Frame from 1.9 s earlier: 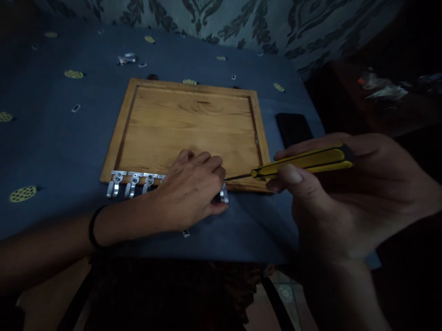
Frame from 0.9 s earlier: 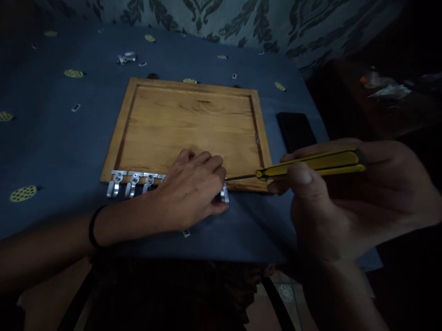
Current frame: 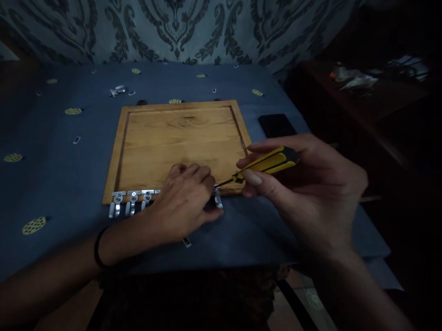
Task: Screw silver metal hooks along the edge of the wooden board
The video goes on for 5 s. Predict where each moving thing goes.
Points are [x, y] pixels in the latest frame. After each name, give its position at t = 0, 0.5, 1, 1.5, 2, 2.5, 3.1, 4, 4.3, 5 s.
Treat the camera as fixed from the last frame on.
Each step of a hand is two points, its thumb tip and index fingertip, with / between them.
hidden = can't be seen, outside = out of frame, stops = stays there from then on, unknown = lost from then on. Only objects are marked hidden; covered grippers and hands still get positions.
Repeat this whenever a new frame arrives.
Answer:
yellow and black screwdriver: [258, 167] [297, 169] [269, 172] [255, 173] [257, 170] [270, 171] [258, 171] [288, 173] [274, 174] [264, 174]
right hand: [237, 173]/[251, 157] [267, 163]/[289, 160] [246, 166]/[263, 167] [240, 179]/[245, 173] [230, 179]/[256, 171] [250, 170]/[269, 162] [240, 172]/[255, 151] [253, 173]/[265, 174] [252, 172]/[262, 177] [243, 173]/[253, 174]

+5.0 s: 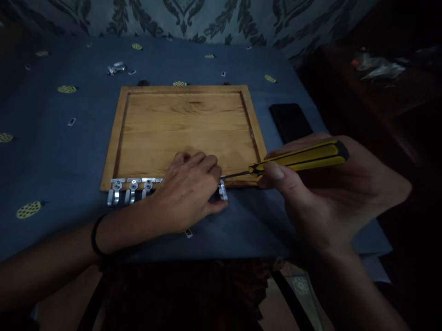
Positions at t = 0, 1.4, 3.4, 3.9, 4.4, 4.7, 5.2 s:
yellow and black screwdriver: [285, 164] hidden hidden [281, 161] [279, 160] [279, 160] [324, 157]

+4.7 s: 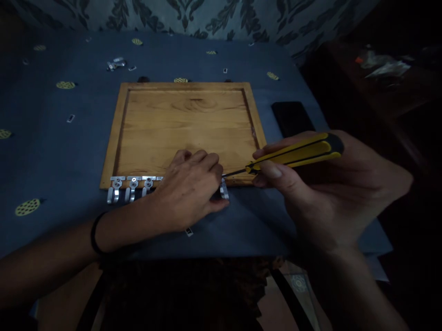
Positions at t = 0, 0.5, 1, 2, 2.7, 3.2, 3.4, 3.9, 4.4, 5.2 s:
yellow and black screwdriver: [283, 158] [331, 155] [313, 158] [285, 163] [288, 159] [282, 159] [284, 155] [274, 157] [288, 167] [298, 175]
left hand: [225, 197]/[214, 179] [224, 198]/[212, 181] [225, 198]/[212, 181] [224, 197]/[214, 180] [224, 198]/[213, 181] [224, 198]/[214, 180] [223, 200]/[213, 177] [158, 169]/[159, 166] [229, 212]/[211, 182] [228, 195]/[214, 184]
right hand: [253, 161]/[264, 153] [282, 153]/[292, 145] unknown

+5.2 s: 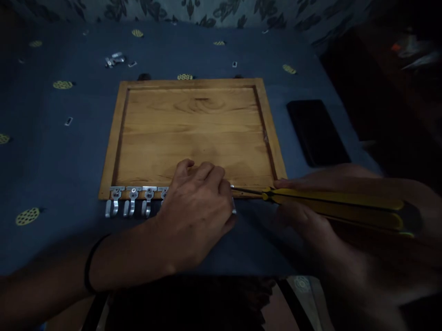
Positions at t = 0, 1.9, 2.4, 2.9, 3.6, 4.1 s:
yellow and black screwdriver: [325, 204] hidden hidden [307, 190] [312, 193] [310, 195]
left hand: [234, 208]/[219, 196] [111, 77]/[103, 66] unknown

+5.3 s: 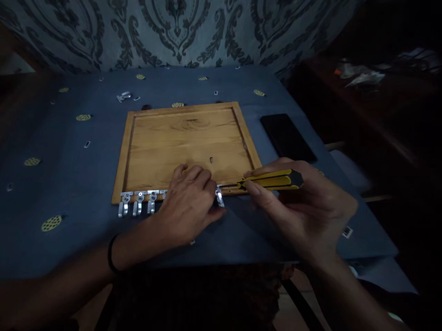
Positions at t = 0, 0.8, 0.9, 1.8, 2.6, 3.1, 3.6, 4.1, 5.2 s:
yellow and black screwdriver: [261, 182] [224, 138] [223, 137] [217, 144] stops
small metal screw: [211, 160] [211, 160] [211, 160] hidden hidden hidden hidden hidden [218, 187]
right hand: [243, 179]/[254, 187] [216, 142]/[216, 132] [213, 141]/[212, 131] [211, 157]/[209, 160] [215, 159]/[217, 162] [225, 163]/[219, 167] [231, 166]/[226, 168] [225, 187]/[220, 184] [225, 193]/[215, 195]

